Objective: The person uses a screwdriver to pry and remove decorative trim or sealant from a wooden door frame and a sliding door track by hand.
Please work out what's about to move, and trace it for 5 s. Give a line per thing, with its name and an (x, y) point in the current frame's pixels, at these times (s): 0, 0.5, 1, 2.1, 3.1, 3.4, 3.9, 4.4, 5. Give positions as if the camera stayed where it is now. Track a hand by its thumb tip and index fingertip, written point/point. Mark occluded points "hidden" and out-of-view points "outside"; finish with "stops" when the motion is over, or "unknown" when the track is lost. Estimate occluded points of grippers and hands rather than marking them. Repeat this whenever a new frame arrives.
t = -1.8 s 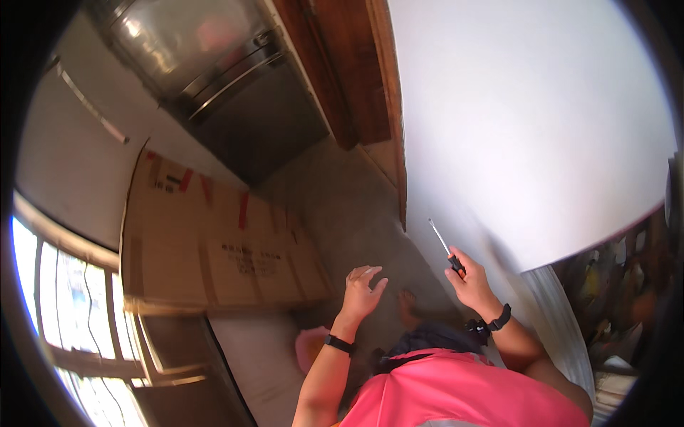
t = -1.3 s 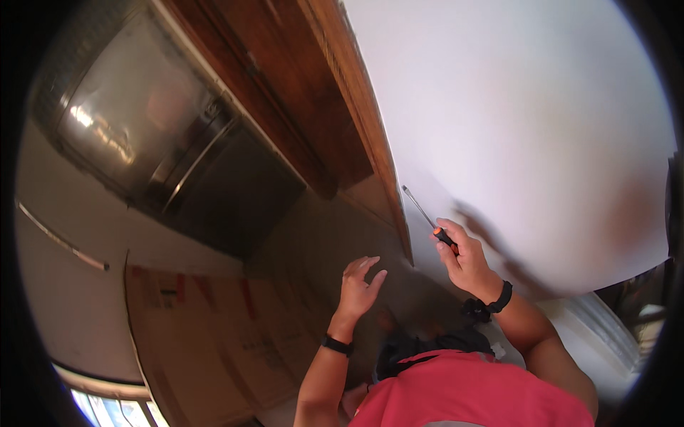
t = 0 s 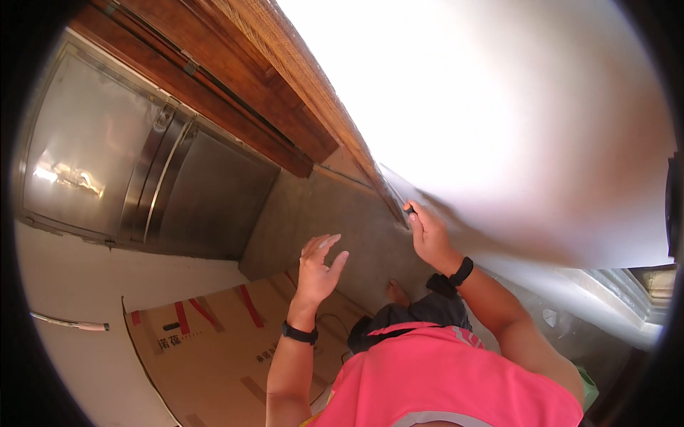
screwdriver with black and orange handle: (401, 200) (388, 178) (394, 200) (397, 201) (399, 201) (399, 201) (404, 211) (400, 201) (409, 222)
left hand: (344, 254)/(337, 238) (345, 256)/(339, 240) (344, 256)/(338, 240) (341, 268)/(332, 251) (340, 269)/(332, 252) (337, 266)/(331, 249) (333, 267)/(329, 250) (337, 268)/(329, 253) (332, 275)/(324, 260)
right hand: (411, 216)/(406, 202) (401, 196)/(397, 175) (406, 215)/(403, 197) (406, 212)/(403, 196) (406, 216)/(403, 200) (408, 215)/(404, 199) (412, 222)/(409, 209) (404, 216)/(401, 200) (417, 236)/(414, 224)

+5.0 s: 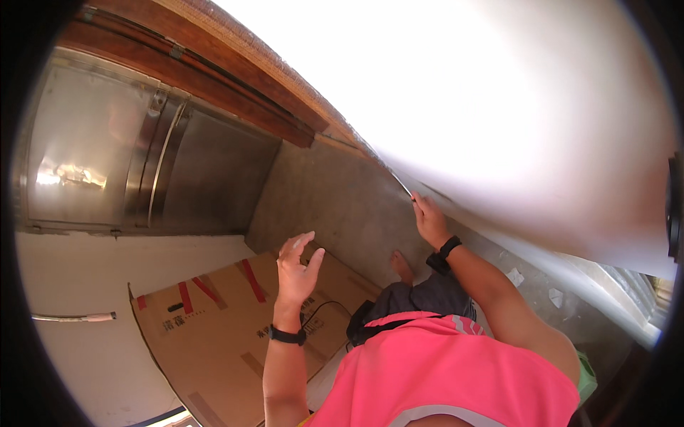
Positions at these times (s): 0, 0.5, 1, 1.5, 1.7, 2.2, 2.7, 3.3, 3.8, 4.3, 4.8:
screwdriver with black and orange handle: (408, 192) (406, 183) (385, 166) (324, 70) outside outside outside outside outside outside outside
left hand: (322, 251)/(313, 235) (316, 247)/(308, 232) (325, 231)/(316, 216) (315, 228)/(303, 214) (309, 233)/(298, 219) (307, 234)/(297, 220) (307, 226)/(298, 212) (314, 214)/(303, 200) (307, 210)/(295, 196) (312, 208)/(301, 193) (311, 203)/(300, 189)
right hand: (417, 207)/(414, 195) (412, 194)/(407, 180) (405, 196)/(400, 163) (370, 135)/(341, 59) (296, 53)/outside (323, 35)/outside (322, 27)/outside (313, 32)/outside (281, 19)/outside (299, 24)/outside (291, 33)/outside

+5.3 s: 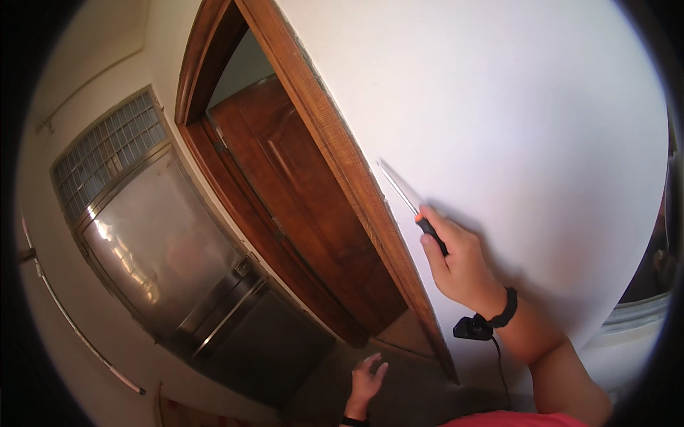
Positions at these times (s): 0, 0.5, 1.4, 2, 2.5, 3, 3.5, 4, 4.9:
screwdriver with black and orange handle: (414, 210) (387, 165) (380, 146) (367, 119) (371, 120) (458, 310) (519, 347) (522, 355) (513, 358)
left hand: (387, 365)/(379, 354) (379, 357)/(372, 346) (390, 337)/(384, 326) (388, 333)/(381, 321) (378, 333)/(371, 323) (296, 242)/(290, 232) (291, 76)/(283, 80) (285, 71)/(285, 77) (278, 70)/(271, 68)
right hand: (427, 236)/(423, 209) (402, 195)/(397, 166) (397, 173)/(388, 146) (385, 152)/(377, 124) (391, 152)/(380, 124) (474, 328)/(464, 313) (531, 365)/(527, 351) (534, 371)/(530, 357) (524, 372)/(521, 361)

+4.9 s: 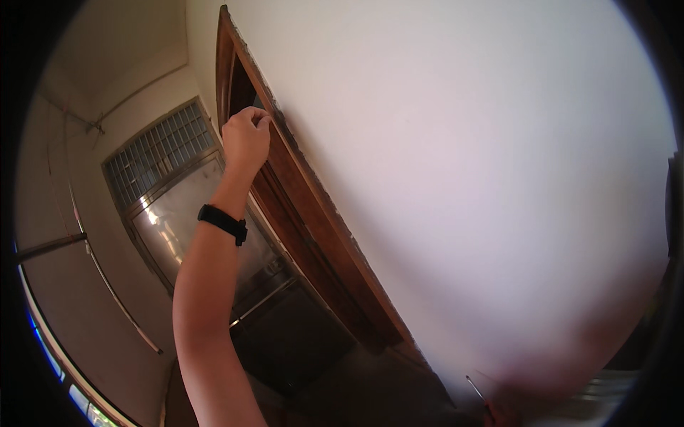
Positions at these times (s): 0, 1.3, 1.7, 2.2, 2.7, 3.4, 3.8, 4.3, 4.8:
left hand: (269, 118)/(265, 114) (270, 120)/(279, 109) (274, 119)/(283, 108) (261, 96)/(262, 92) (282, 108)/(274, 115) (294, 146)/(296, 140) (290, 153)/(296, 143) (292, 153)/(300, 140) (294, 147)/(303, 134)
right hand: (487, 416)/(489, 403) (480, 419)/(484, 407) (475, 419)/(480, 405) stops

